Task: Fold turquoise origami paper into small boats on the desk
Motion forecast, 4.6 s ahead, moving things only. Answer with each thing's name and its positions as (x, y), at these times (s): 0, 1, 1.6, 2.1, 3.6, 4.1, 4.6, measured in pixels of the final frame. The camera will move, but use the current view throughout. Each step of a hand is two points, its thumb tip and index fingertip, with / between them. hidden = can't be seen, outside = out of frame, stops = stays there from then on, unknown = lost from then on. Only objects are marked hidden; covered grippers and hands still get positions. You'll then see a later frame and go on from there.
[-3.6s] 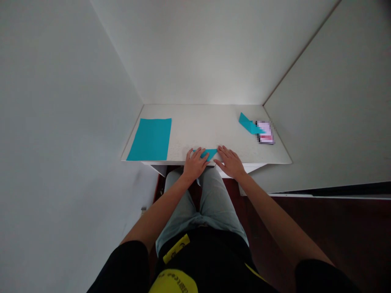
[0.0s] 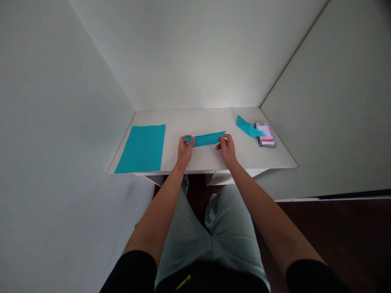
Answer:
turquoise origami paper boat: (206, 139) (204, 141) (202, 142) (199, 144) (242, 130) stops
turquoise origami paper sheet: (142, 148) (142, 148) (142, 148) (142, 148) (143, 148) (173, 152) (186, 151)
left hand: (194, 137)/(190, 137) (189, 136)/(190, 143) (185, 135)/(189, 141) (182, 135)/(187, 140) (167, 170)/(156, 154) (152, 150)/(155, 152) (162, 166)/(166, 170)
right hand: (220, 136)/(221, 138) (214, 137)/(211, 149) (217, 138)/(217, 136) (211, 143)/(214, 146) (220, 153)/(221, 149) (219, 151)/(220, 147) (219, 153)/(219, 141)

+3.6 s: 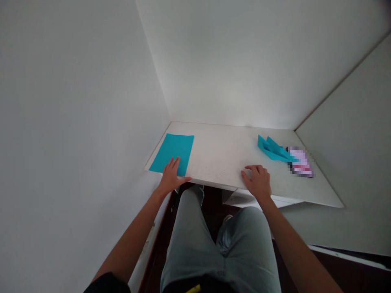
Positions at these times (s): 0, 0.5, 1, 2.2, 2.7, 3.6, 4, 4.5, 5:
turquoise origami paper sheet: (173, 153) (200, 162) (211, 164) (217, 175) (221, 165) (224, 162) (224, 161) (226, 164) (226, 165)
left hand: (191, 177)/(183, 160) (186, 157)/(186, 159) (187, 172)/(189, 177) (192, 185)/(203, 173) (203, 168)/(203, 167) (210, 169)/(209, 160) (222, 180)/(226, 169) (225, 182)/(223, 163) (220, 173)/(205, 151)
right hand: (244, 172)/(246, 168) (243, 170)/(245, 166) (244, 172)/(244, 159) (236, 198)/(229, 173) (239, 175)/(234, 173) (241, 171)/(245, 156) (240, 174)/(237, 168) (237, 178)/(237, 169) (241, 171)/(244, 162)

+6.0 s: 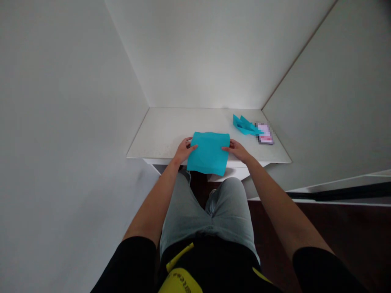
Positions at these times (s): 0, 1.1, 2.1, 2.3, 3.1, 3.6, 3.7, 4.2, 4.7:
left hand: (198, 145)/(193, 138) (191, 145)/(195, 145) (214, 152)/(211, 141) (211, 150)/(207, 139) (200, 147)/(190, 134) (202, 152)/(205, 143) stops
right hand: (222, 148)/(223, 141) (231, 146)/(226, 147) (223, 147)/(223, 138) (220, 145)/(219, 138) (210, 145)/(218, 134) (215, 144)/(225, 129) (216, 144)/(226, 129) (211, 150)/(209, 149) (207, 149)/(205, 139)

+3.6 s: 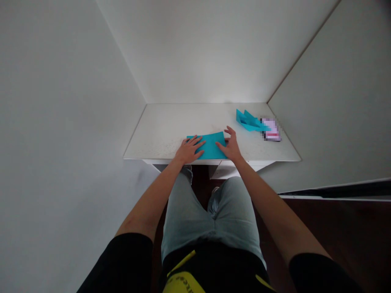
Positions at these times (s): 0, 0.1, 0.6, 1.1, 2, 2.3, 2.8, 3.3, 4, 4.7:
left hand: (203, 151)/(206, 142) (203, 152)/(206, 142) (205, 153)/(207, 143) (205, 154)/(207, 144) (199, 143)/(191, 133) (195, 140)/(188, 136) (197, 141)/(188, 137) (208, 151)/(206, 141) (216, 160)/(209, 147) (209, 162)/(196, 146)
right hand: (216, 143)/(228, 125) (218, 142)/(228, 125) (213, 149)/(210, 147) (208, 147)/(205, 137) (211, 147)/(206, 141) (211, 148)/(206, 141) (211, 148)/(206, 141) (211, 148)/(207, 141) (210, 146)/(204, 141) (205, 147)/(202, 141)

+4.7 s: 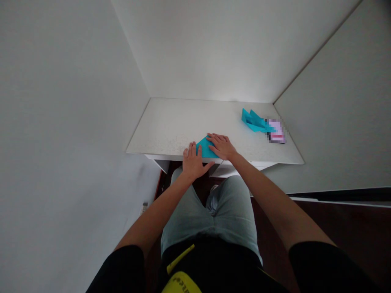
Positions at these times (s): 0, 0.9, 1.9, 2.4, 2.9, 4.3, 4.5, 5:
left hand: (212, 160)/(200, 144) (202, 158)/(202, 146) (211, 164)/(213, 150) (195, 158)/(200, 155) (199, 145)/(197, 140) (205, 155)/(203, 147) (202, 152)/(202, 143) (201, 152)/(201, 143)
right hand: (209, 146)/(206, 139) (215, 142)/(211, 139) (212, 159)/(209, 148) (224, 158)/(222, 155) (229, 142)/(231, 137) (209, 162)/(209, 149) (216, 164)/(215, 151) (223, 154)/(223, 154)

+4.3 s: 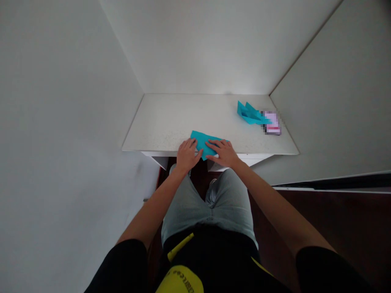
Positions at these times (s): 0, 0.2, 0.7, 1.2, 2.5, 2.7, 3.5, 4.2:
left hand: (201, 149)/(200, 141) (199, 147)/(198, 137) (198, 147)/(197, 138) (192, 142)/(191, 132) (191, 154)/(196, 142) (193, 153)/(195, 142) (193, 141)/(193, 139) (198, 148)/(197, 148)
right hand: (206, 156)/(205, 143) (213, 158)/(211, 145) (220, 148)/(220, 147) (222, 144)/(219, 135) (191, 158)/(190, 144) (196, 157)/(199, 142) (223, 144)/(224, 141) (222, 137)/(224, 135)

